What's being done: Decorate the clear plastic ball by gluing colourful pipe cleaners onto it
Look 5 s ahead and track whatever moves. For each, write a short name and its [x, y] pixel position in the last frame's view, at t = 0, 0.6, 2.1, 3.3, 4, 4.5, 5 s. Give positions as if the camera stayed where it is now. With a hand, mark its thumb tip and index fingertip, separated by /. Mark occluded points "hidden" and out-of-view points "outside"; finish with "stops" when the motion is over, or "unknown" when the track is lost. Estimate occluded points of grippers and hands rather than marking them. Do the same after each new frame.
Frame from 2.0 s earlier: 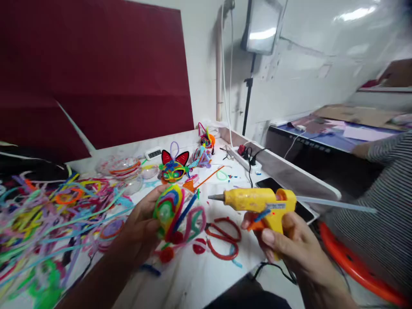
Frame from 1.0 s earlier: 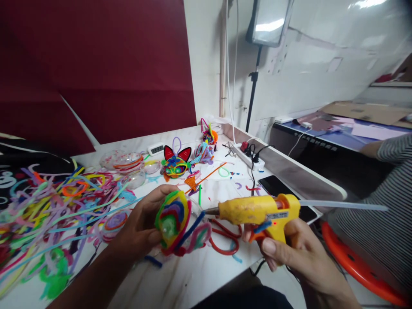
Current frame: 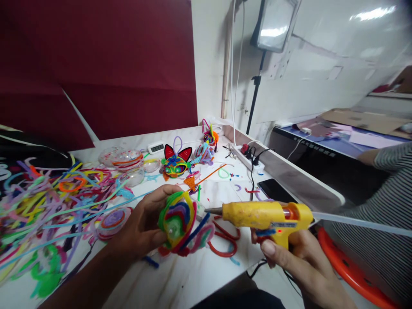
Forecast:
yellow hot glue gun: [270, 219] [253, 201] [276, 222] [278, 222] [279, 224] stops
left hand: [180, 237]/[184, 199] [184, 246]/[187, 202] [182, 245]/[182, 200] [184, 240]/[183, 201] stops
right hand: [262, 241]/[265, 240] [250, 216]/[249, 221] [272, 247]/[262, 241] [271, 243]/[263, 231] [272, 243]/[266, 221] [271, 247]/[272, 214] [272, 245]/[270, 216]

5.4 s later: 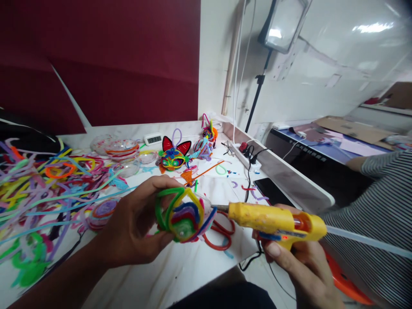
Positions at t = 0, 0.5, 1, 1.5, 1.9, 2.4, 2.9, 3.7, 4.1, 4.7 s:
plastic ball decorated with colourful pipe cleaners: [183, 215] [183, 214] [183, 215] [183, 215] [182, 215] [182, 214] [175, 214] [181, 216] [182, 218] [183, 221]
yellow hot glue gun: [279, 222] [278, 222] [279, 221] [277, 220] [273, 217] [276, 222] [242, 199] [231, 208] stops
left hand: [183, 232]/[186, 192] [181, 232]/[184, 190] [183, 229]/[187, 190] [182, 231]/[185, 193] [181, 232]/[185, 191] [183, 232]/[184, 191] [179, 231]/[176, 190] [183, 229]/[182, 197] [185, 233]/[184, 198] [186, 235]/[187, 199]
right hand: [269, 239]/[273, 206] [269, 239]/[273, 209] [267, 239]/[267, 212] [267, 237]/[264, 214] [263, 236]/[262, 211] [267, 240]/[263, 217] [240, 212]/[244, 216] [227, 228]/[220, 204] [206, 227]/[206, 213] [208, 225]/[210, 218]

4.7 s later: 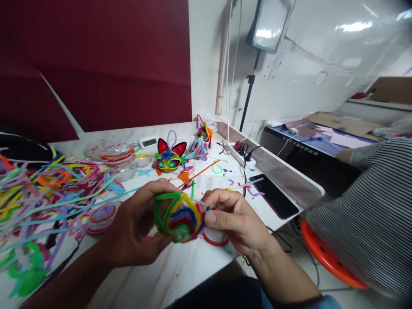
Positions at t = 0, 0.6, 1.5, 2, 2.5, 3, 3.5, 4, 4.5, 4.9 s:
plastic ball decorated with colourful pipe cleaners: [180, 217] [169, 205] [163, 188] [166, 188] stops
left hand: [183, 231]/[182, 197] [160, 221]/[165, 181] [154, 198]/[150, 159] [159, 200]/[150, 156] [162, 199]/[150, 157] [167, 201]/[157, 158] [168, 201]/[158, 160] [168, 198]/[156, 158] stops
right hand: [203, 220]/[205, 214] [189, 199]/[190, 195] [183, 179]/[185, 175] [184, 180]/[185, 178] [182, 182]/[186, 180] stops

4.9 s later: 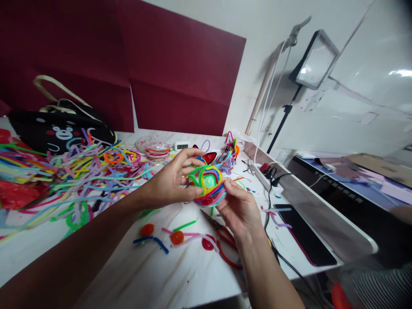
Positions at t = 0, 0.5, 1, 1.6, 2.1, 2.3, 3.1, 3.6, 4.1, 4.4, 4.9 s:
plastic ball decorated with colourful pipe cleaners: [207, 185] [207, 185] [208, 184] [212, 179] stops
left hand: [205, 192]/[205, 156] [205, 194]/[207, 157] [206, 191]/[204, 156] [208, 183]/[204, 155] [210, 183]/[203, 154] [209, 185]/[203, 154] [206, 180]/[203, 150] stops
right hand: [224, 184]/[224, 182] [224, 185]/[225, 183] [225, 183]/[227, 184] [229, 182]/[230, 182] stops

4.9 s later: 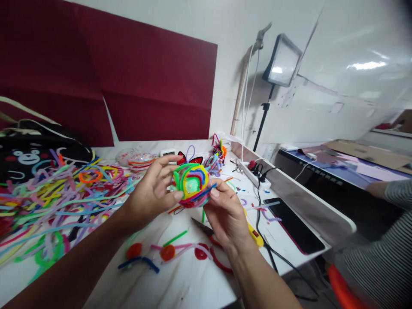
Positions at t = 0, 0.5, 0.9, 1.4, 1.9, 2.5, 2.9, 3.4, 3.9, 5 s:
plastic ball decorated with colourful pipe cleaners: [192, 185] [191, 184] [191, 183] [182, 187] [173, 202] [171, 206] [172, 206] [168, 208] [166, 209] [164, 171]
yellow hot glue gun: [251, 230] [251, 230] [251, 230] [251, 230] [237, 226] [237, 221] [240, 215] [235, 230] [225, 235] [222, 197]
left hand: [187, 193]/[181, 160] [185, 190]/[180, 161] [186, 188]/[180, 163] [177, 188]/[174, 169] [168, 201]/[166, 183] [166, 207]/[165, 191] [164, 206]/[164, 191] [163, 208]/[162, 192] [164, 210]/[161, 192] [168, 173]/[157, 157]
right hand: [210, 191]/[209, 185] [206, 192]/[209, 182] [205, 191]/[206, 181] [197, 188]/[197, 185] [245, 221]/[241, 219] [248, 229]/[253, 233] [252, 233]/[248, 222] [219, 251]/[229, 239] [214, 259]/[219, 239] [213, 218]/[212, 205]

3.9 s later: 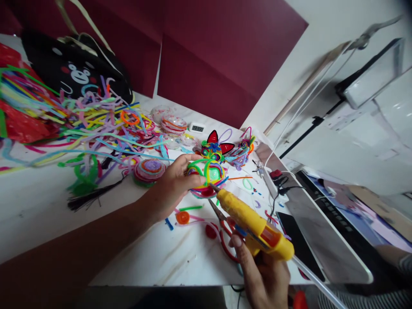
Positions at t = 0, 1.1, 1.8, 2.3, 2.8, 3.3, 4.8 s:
plastic ball decorated with colourful pipe cleaners: [206, 178] [220, 141] [225, 146] [225, 148] [224, 150] stops
yellow hot glue gun: [257, 227] [264, 190] [264, 191] [261, 194] [260, 192] [260, 191] [271, 191]
left hand: [208, 179]/[203, 159] [228, 145]/[216, 123] [233, 151]/[223, 129] [232, 153]/[223, 130] [232, 152]/[221, 133] [232, 152]/[220, 134] [230, 149]/[216, 129]
right hand: [236, 243]/[242, 227] [242, 206]/[243, 193] [246, 203]/[250, 189] [244, 205]/[246, 195] [243, 205]/[244, 188] [243, 204]/[246, 188] [252, 202]/[254, 192]

